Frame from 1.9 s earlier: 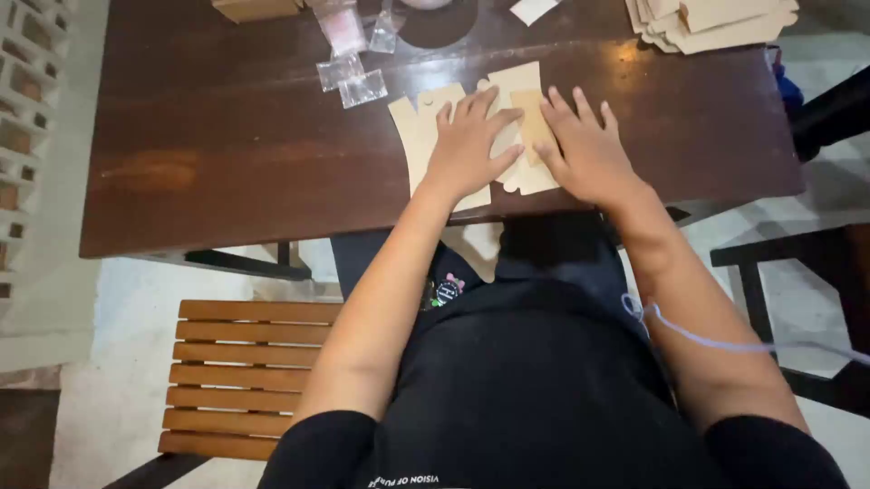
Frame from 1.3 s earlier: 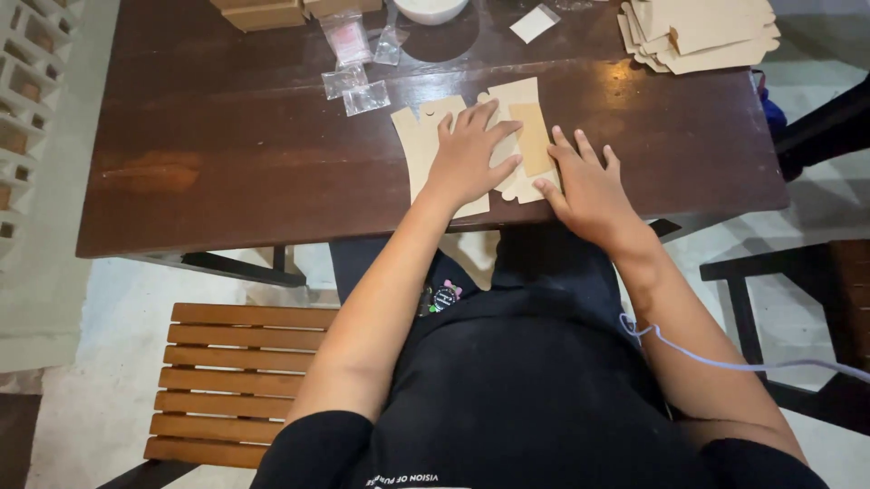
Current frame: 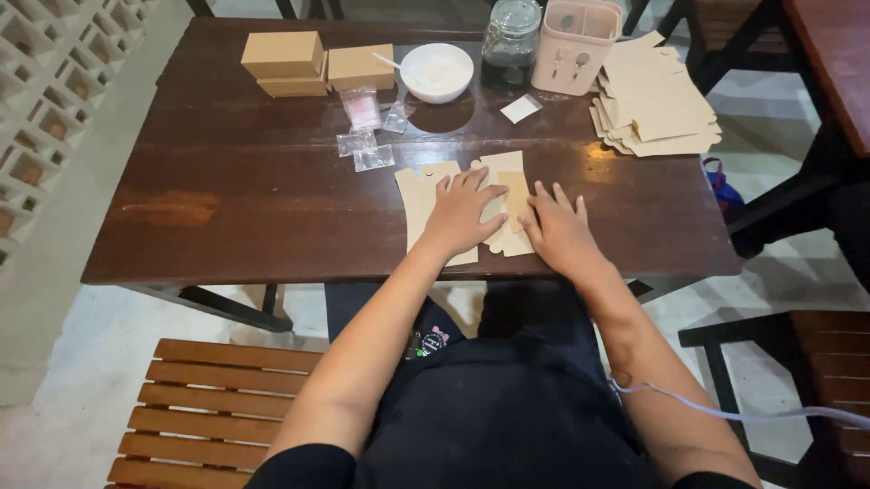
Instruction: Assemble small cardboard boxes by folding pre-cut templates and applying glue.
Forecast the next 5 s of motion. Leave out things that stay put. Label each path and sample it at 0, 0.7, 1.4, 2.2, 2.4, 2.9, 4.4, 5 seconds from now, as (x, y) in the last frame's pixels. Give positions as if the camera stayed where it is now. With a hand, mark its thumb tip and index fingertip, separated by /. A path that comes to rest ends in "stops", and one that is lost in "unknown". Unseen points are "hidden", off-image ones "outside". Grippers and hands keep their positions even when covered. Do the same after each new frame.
right hand: (522, 217)/(529, 201) (520, 246)/(537, 221) (515, 207)/(524, 184) (520, 218)/(526, 201) (515, 204)/(522, 186) (528, 248)/(535, 221) (527, 198)/(524, 188) (531, 244)/(534, 220)

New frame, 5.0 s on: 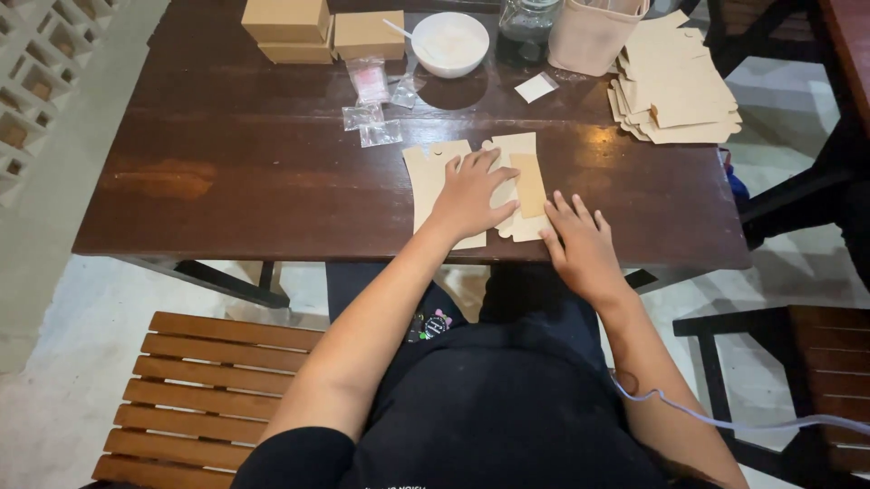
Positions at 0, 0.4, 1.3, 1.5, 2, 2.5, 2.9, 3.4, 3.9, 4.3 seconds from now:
right hand: (543, 230)/(546, 205) (536, 196)/(538, 178) (538, 215)/(539, 191) (536, 194)/(536, 173) (537, 195)/(535, 173) (551, 208)/(538, 190) (542, 173)/(531, 158) (539, 230)/(543, 200) (528, 189)/(535, 163) (522, 212)/(530, 177)

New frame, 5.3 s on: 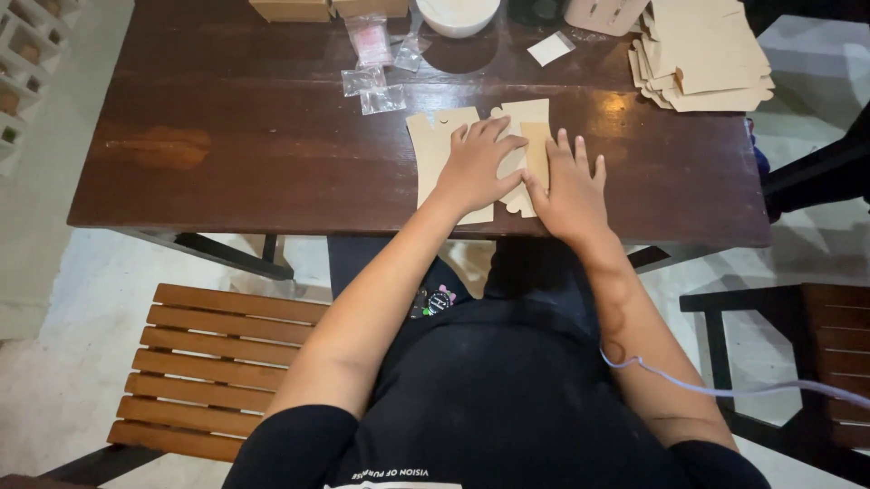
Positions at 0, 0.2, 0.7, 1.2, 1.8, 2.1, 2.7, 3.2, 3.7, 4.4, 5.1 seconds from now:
right hand: (522, 171)/(549, 142) (530, 194)/(554, 165) (538, 177)/(553, 155) (531, 155)/(548, 130) (542, 186)/(554, 163) (543, 150)/(547, 136) (551, 194)/(555, 169) (543, 158)/(548, 142) (538, 183)/(553, 150) (527, 183)/(554, 159) (532, 183)/(554, 151)

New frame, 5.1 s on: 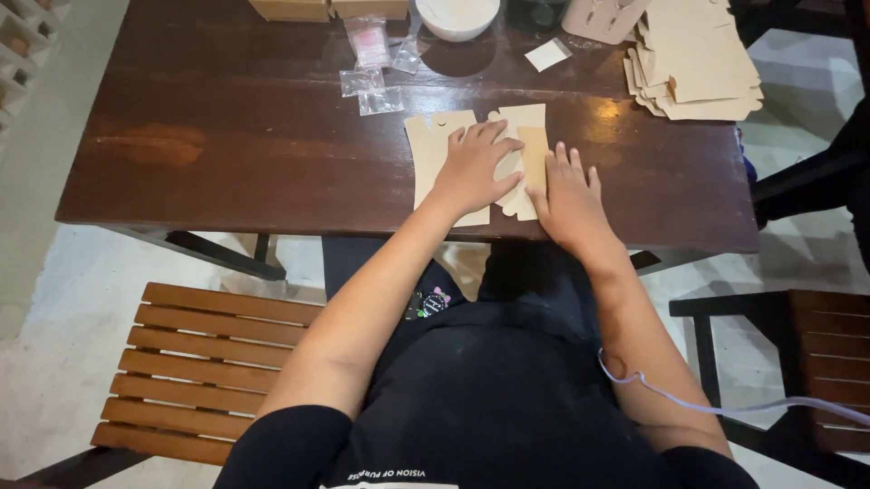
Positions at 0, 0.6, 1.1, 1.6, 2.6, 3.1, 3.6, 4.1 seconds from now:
flat cardboard box template: (480, 166) (481, 165) (481, 166) (483, 167) (488, 170) (505, 174) (457, 186) (492, 193)
left hand: (520, 174)/(522, 148) (520, 175)/(522, 149) (520, 174)/(522, 148) (515, 188)/(520, 169) (491, 186)/(470, 112) (483, 177)/(465, 135) (419, 190)/(406, 161) (452, 191)/(452, 162)
right hand: (529, 187)/(550, 155) (536, 209)/(553, 190) (541, 166)/(544, 149) (596, 134)/(579, 124) (611, 131)/(593, 128) (576, 141)/(578, 129) (550, 155)/(553, 129) (550, 174)/(557, 146)

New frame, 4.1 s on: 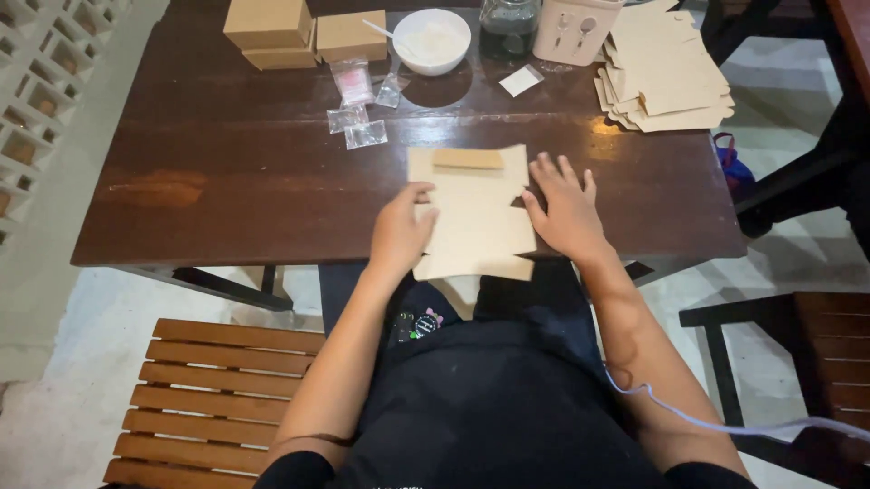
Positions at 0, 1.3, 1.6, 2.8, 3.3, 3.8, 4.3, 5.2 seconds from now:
flat cardboard box template: (470, 215) (479, 220) (476, 222) (477, 223) (476, 221) (476, 217) (466, 170) (476, 139)
left hand: (432, 216)/(431, 188) (441, 143)/(442, 138) (441, 145)/(443, 140) (468, 174)/(462, 153) (469, 171)/(462, 150) (468, 156)/(464, 135) (485, 125)/(493, 88) (494, 135)/(501, 107)
right hand: (526, 193)/(532, 166) (506, 173)/(514, 162) (496, 191)/(491, 171) (496, 186)/(495, 184) (495, 184)/(495, 182) (496, 180)/(494, 173) (498, 150)/(511, 150) (501, 148)/(505, 156)

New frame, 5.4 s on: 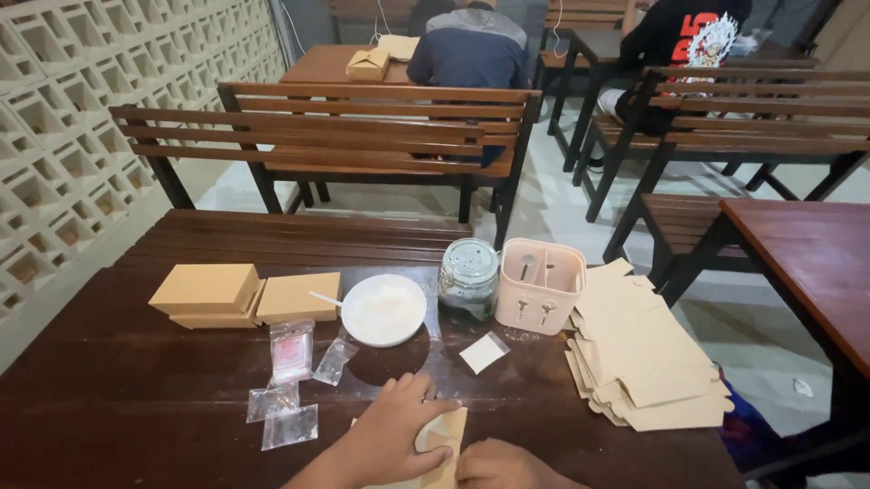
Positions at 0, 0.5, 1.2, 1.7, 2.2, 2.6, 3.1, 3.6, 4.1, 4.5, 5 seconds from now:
flat cardboard box template: (428, 462) (419, 477) outside outside outside outside outside outside outside outside outside
left hand: (451, 452)/(460, 408) (453, 448)/(459, 405) (436, 423)/(443, 389) (443, 437)/(449, 402) (441, 438)/(441, 417) (437, 438)/(437, 411) (436, 439)/(438, 407) (437, 437)/(438, 406) (437, 436)/(438, 406) outside/(408, 459) outside
right hand: outside (446, 456)/(467, 463) (447, 464)/(461, 462) outside (441, 487)/(454, 486) (441, 484)/(449, 477) (441, 460)/(446, 455) (441, 453)/(451, 454) (446, 454)/(455, 457) (445, 452)/(452, 455) (452, 453)/(455, 455)

